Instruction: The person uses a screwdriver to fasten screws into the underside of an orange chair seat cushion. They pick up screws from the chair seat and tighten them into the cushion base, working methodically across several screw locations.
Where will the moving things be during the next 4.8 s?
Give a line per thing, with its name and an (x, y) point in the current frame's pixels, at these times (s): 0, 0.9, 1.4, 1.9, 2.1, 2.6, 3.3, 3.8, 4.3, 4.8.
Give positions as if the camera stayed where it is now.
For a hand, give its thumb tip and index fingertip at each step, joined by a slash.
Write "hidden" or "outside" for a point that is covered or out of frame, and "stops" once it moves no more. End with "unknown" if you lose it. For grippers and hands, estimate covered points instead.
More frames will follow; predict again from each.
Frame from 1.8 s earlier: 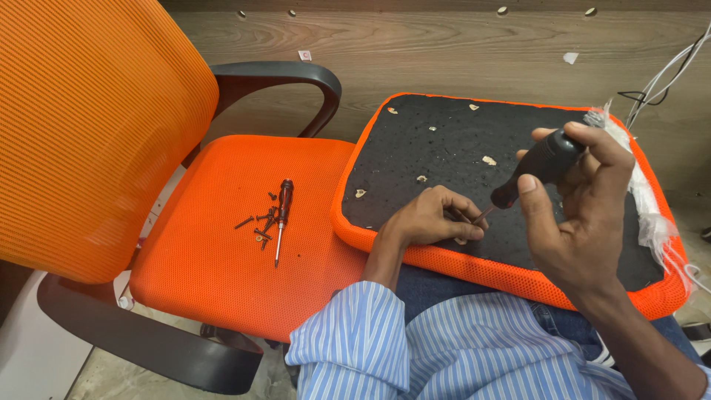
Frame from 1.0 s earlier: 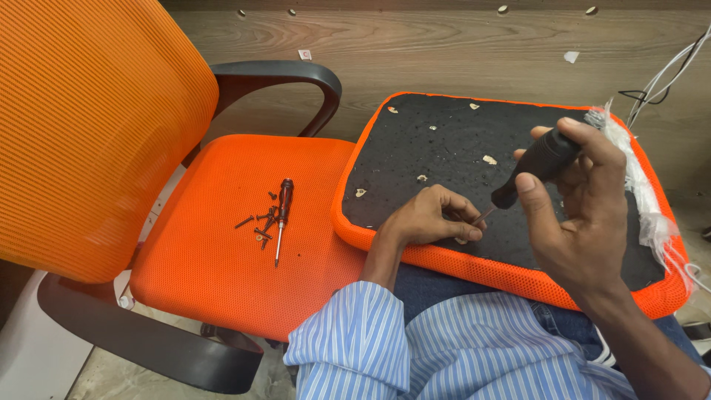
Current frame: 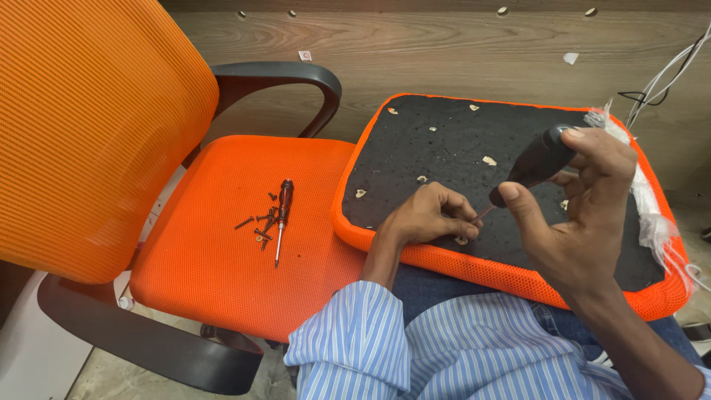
right hand: (505, 189)/(574, 138) (533, 179)/(589, 154) (535, 177)/(583, 146) (506, 188)/(576, 133) (500, 190)/(579, 136) (502, 189)/(574, 124) (510, 189)/(568, 119) (511, 187)/(573, 137) (510, 190)/(566, 135) (510, 190)/(568, 140)

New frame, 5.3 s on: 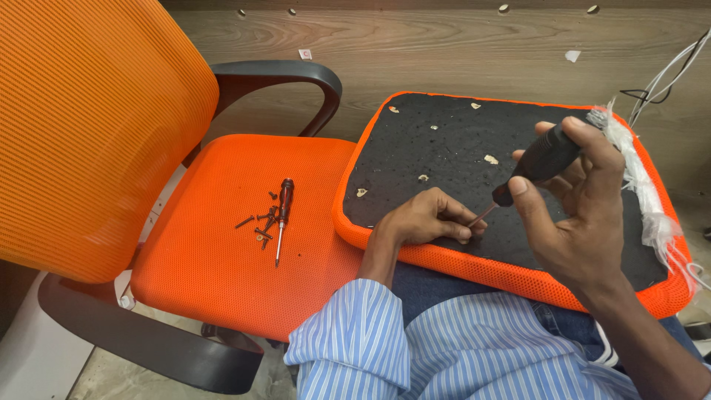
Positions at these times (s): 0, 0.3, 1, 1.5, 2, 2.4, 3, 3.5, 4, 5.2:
black-handled screwdriver: (538, 164) (541, 167) (520, 179) (543, 172) (548, 174) (549, 173) (545, 177) (543, 179) (538, 174) (542, 171)
right hand: (517, 186)/(568, 126) (525, 180)/(585, 142) (512, 194)/(552, 146) (532, 185)/(587, 144) (535, 185)/(588, 142) (536, 184)/(596, 145) (524, 191)/(591, 150) (524, 192)/(585, 152) (522, 190)/(573, 137) (544, 190)/(580, 151)

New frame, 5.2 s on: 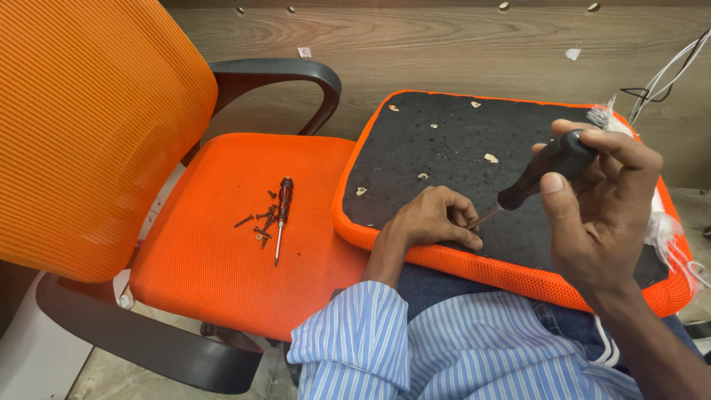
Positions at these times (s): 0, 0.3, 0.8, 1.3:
left hand: (476, 248)/(473, 231) (472, 239)/(484, 225) (470, 236)/(474, 226) (474, 235)/(486, 225)
right hand: (547, 189)/(584, 149) (530, 179)/(599, 147) (517, 189)/(599, 153) (525, 187)/(586, 137)

